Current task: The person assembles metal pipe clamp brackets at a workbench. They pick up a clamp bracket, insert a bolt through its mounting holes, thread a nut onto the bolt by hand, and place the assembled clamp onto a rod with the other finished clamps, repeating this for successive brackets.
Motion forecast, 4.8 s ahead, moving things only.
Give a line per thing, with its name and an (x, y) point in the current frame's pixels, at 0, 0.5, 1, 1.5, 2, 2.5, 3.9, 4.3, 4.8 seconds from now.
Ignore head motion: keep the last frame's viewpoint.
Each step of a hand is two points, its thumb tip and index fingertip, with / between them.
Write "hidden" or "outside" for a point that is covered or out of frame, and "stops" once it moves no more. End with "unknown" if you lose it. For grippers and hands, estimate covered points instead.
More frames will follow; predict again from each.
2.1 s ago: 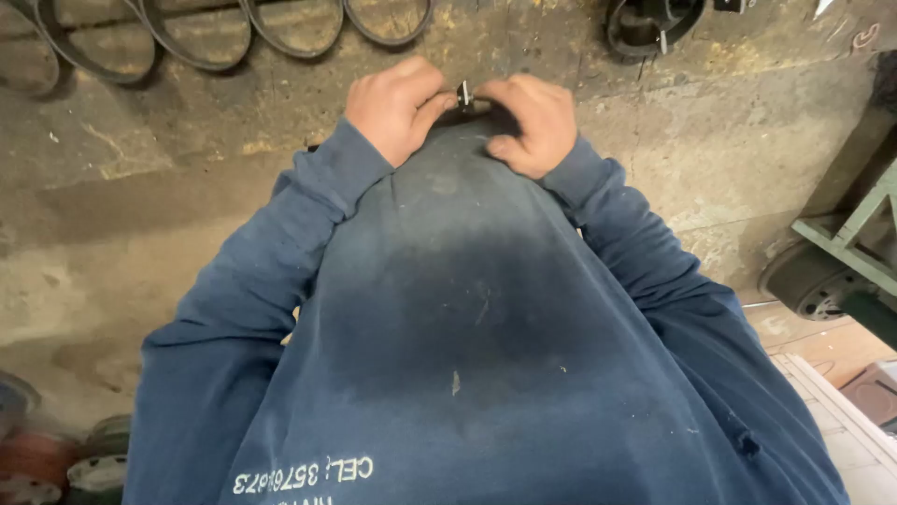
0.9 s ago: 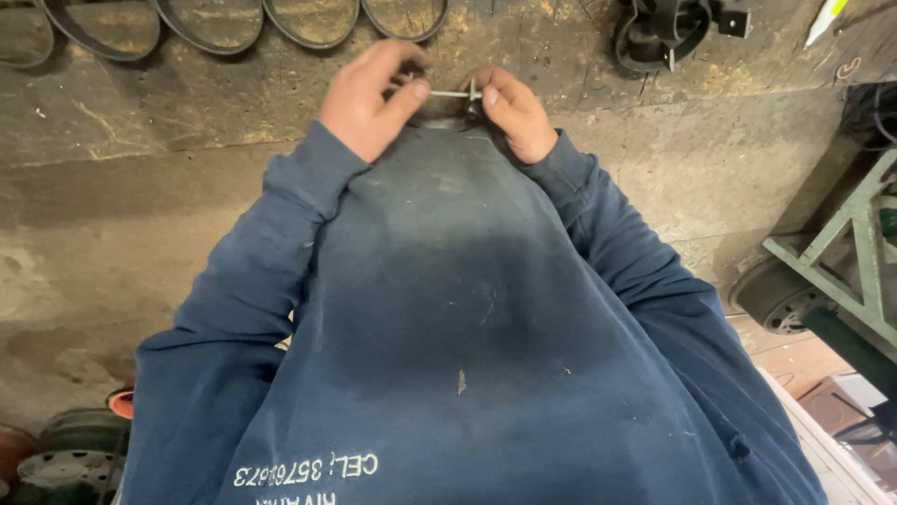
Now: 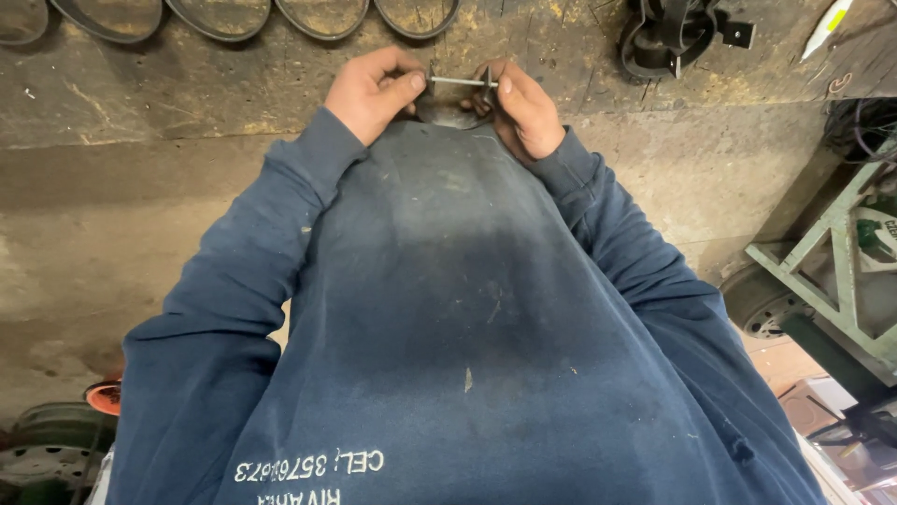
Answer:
black metal pipe clamp: (454, 111) (460, 107) (470, 51) outside outside outside outside stops
silver bolt: (460, 81) (462, 81) (478, 16) outside outside outside outside stops
black metal pipe clamp: hidden hidden hidden hidden hidden hidden hidden outside (844, 80)
black metal pipe clamp: hidden hidden hidden hidden hidden hidden hidden (866, 67) (808, 110)
black metal pipe clamp: hidden hidden hidden hidden hidden hidden outside outside (848, 81)
left hand: (421, 83)/(425, 75) (427, 95)/(419, 80) (415, 88)/(420, 42) (356, 48)/(354, 29) (350, 29)/(352, 23) (342, 31)/(345, 24) (735, 56)/outside (761, 90)/outside (746, 29)/(745, 8)
right hand: (506, 81)/(475, 83) (511, 76)/(479, 75) (498, 35)/(515, 32) outside outside outside outside (871, 28)/(844, 20) (794, 80)/(798, 70)

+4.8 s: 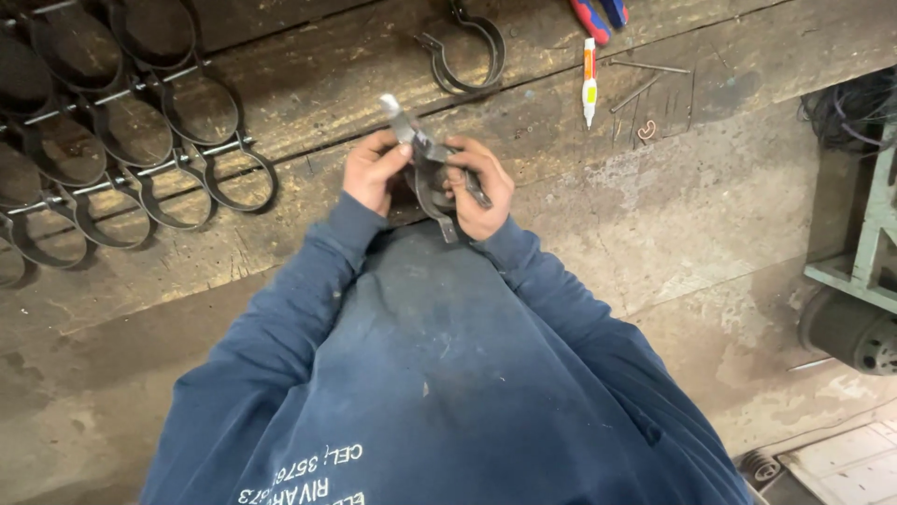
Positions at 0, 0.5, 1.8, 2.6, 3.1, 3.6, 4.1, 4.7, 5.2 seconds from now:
black metal pipe clamp: (421, 175) (382, 187) (318, 237) stops
silver bolt: hidden hidden hidden hidden (156, 296) (305, 296) (295, 295) (297, 300) (281, 260)
black metal pipe clamp: (448, 194) (404, 169) (430, 135) (465, 173) stops
black metal pipe clamp: (446, 168) (408, 165) (431, 122) (455, 175) stops
left hand: (407, 149)/(410, 133) (369, 155)/(388, 161) (135, 303)/(128, 298) (30, 309)/(9, 309) (143, 297)/(136, 263) (292, 302)/(290, 271) (280, 299)/(283, 262) (279, 305)/(284, 270) (269, 268)/(279, 252)
right hand: (449, 171)/(452, 162) (426, 161)/(418, 156) (516, 63)/(527, 28) (641, 68)/(662, 81) (567, 152)/(592, 151) (318, 284)/(326, 277) (309, 292)/(316, 278) (311, 295)/(318, 283) (376, 257)/(384, 253)

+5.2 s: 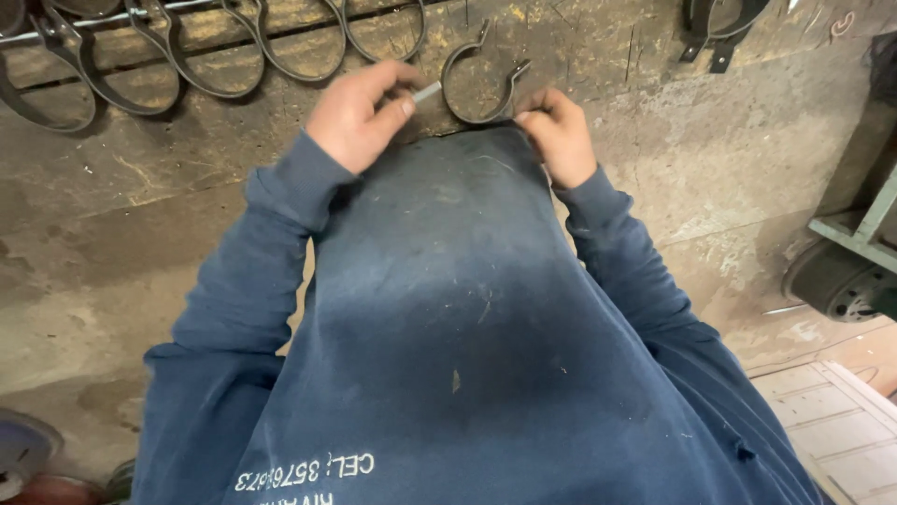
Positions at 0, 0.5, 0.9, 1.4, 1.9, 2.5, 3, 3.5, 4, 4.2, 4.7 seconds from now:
black metal pipe clamp: (479, 83) (485, 85) (480, 89) (471, 100) (465, 107) (459, 119) (456, 114) (471, 117) stops
silver bolt: (423, 94) (439, 39) (453, 41) (464, 57) (430, 74) (465, 81) (470, 83) stops
left hand: (408, 102)/(420, 82) (427, 42)/(424, 31) (439, 42)/(436, 33) (449, 49)/(459, 3) (451, 83)/(432, 70) (468, 86)/(455, 78) (471, 86)/(449, 65) (461, 82)/(465, 66) (456, 86)/(460, 72) stops
right hand: (520, 118)/(520, 118) (507, 80)/(523, 96) (500, 81)/(518, 97) (492, 92)/(513, 106) (481, 99)/(505, 106) (474, 111)/(498, 114) (544, 119)/(530, 97) (502, 76)/(495, 40) (496, 99)/(489, 43) (491, 101)/(489, 43) (491, 95)/(505, 23)

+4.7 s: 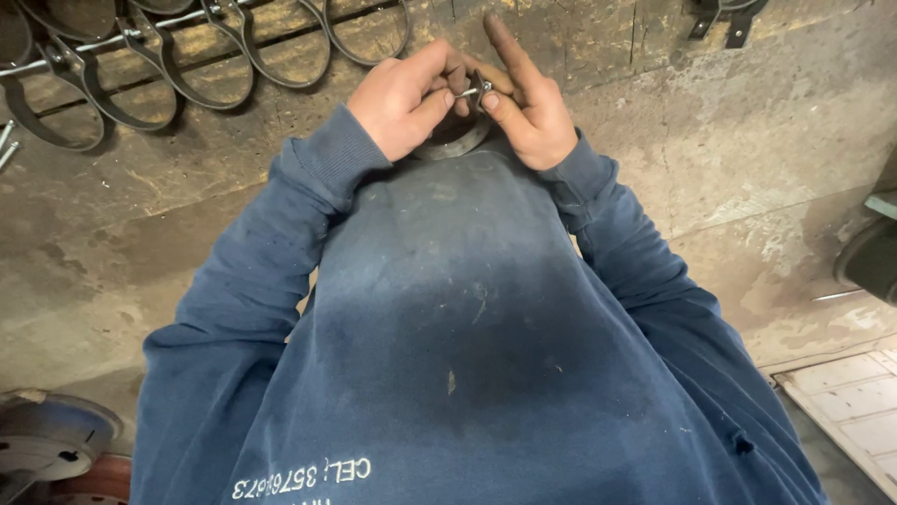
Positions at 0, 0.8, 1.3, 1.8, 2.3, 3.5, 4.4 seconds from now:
left hand: (450, 93)/(454, 84) (447, 99)/(451, 90) (451, 103)/(456, 92) (444, 98)/(450, 88) (450, 99)/(456, 91) (414, 98)/(413, 86) (416, 112)/(418, 91)
right hand: (489, 96)/(499, 20) (493, 92)/(490, 84) (491, 83)/(490, 86) (524, 80)/(494, 97) (510, 117)/(492, 81) (490, 113)/(507, 72) (487, 116)/(498, 79)

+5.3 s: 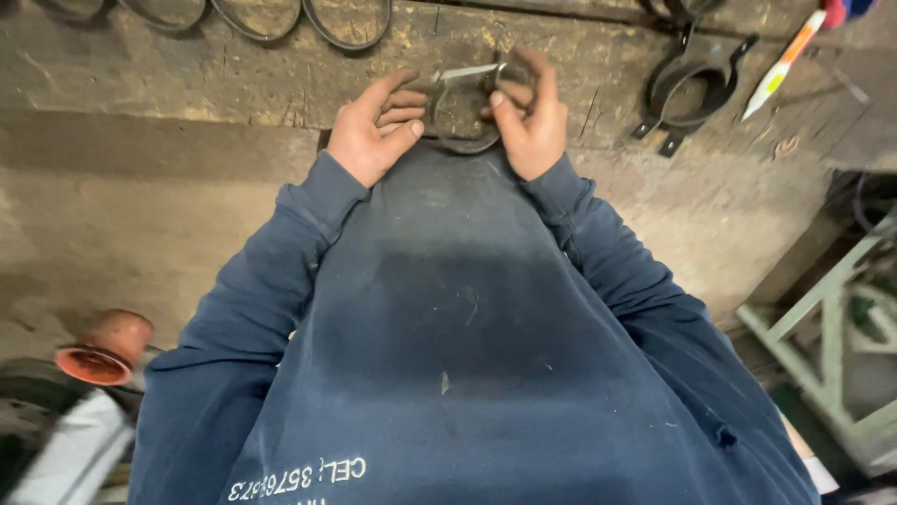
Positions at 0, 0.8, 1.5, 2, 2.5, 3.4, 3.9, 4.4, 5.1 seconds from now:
black metal pipe clamp: (467, 114) (444, 15) outside outside (374, 39) stops
silver bolt: (469, 72) outside outside outside outside stops
small silver nut: (503, 67) outside hidden hidden hidden hidden hidden hidden hidden
black metal pipe clamp: (688, 93) (688, 93) (688, 93) (688, 93) (688, 93) (587, 152) (427, 129) (251, 167) (483, 137)
black metal pipe clamp: (698, 83) (698, 83) (698, 83) (698, 83) (698, 83) (626, 84) (566, 108) stops
left hand: (417, 126)/(412, 73) (377, 99)/(385, 93) (339, 115)/(349, 109) (335, 108)/(345, 104) (391, 115)/(394, 104) (562, 95)/(579, 73) (389, 108)/(396, 56) outside outside
right hand: (498, 96)/(517, 53) (448, 76)/outside (408, 45)/outside (388, 43)/outside (640, 76)/(680, 57) (597, 126)/(611, 118) (474, 114)/(486, 90) (323, 142)/(304, 111) (506, 137)/(525, 122)

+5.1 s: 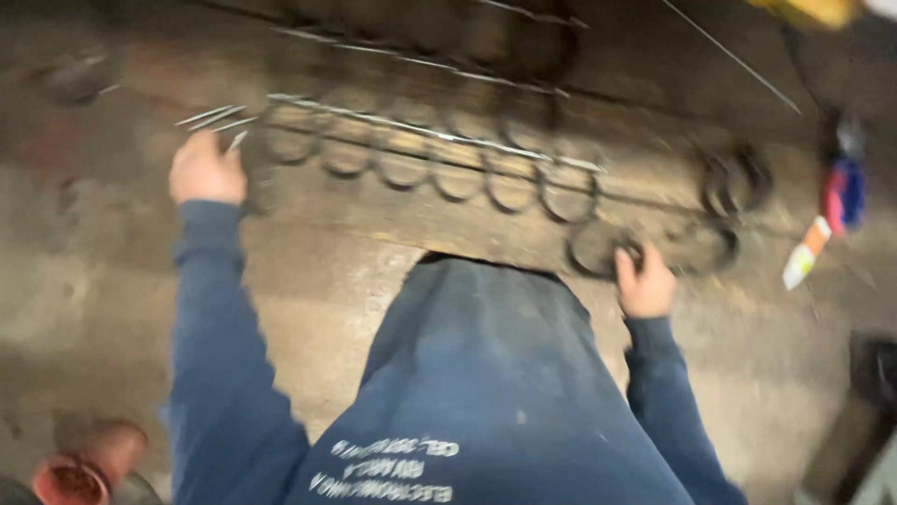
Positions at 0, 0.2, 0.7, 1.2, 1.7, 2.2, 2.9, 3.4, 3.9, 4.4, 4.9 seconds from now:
black metal pipe clamp: (600, 250) (607, 214) (569, 220) (569, 220) (569, 220) (569, 220) (564, 252) (562, 255) (558, 255) (553, 256) (547, 257)
silver bolt: (235, 142) (403, 181) (574, 246) (561, 252) (556, 252) (539, 234) (535, 222) (537, 221) (541, 225) (535, 226) (553, 227)
left hand: (239, 154)/(226, 149) (391, 187)/(387, 176) (558, 247)/(558, 240) (558, 250)/(558, 245) (548, 248)/(551, 246) (527, 234)/(532, 240) (534, 222)/(529, 217) (536, 220)/(534, 216) (550, 226)/(551, 204) (543, 229)/(544, 217) (554, 227)/(555, 219)
right hand: (622, 251)/(635, 242) (634, 222)/(647, 213) (590, 257)/(599, 235) (572, 257)/(573, 249) (569, 260)/(573, 251) (607, 255)/(609, 248) (589, 240)/(604, 255) (587, 243)/(604, 257) (581, 246)/(598, 258) (576, 248)/(596, 261) (567, 249)/(587, 261)

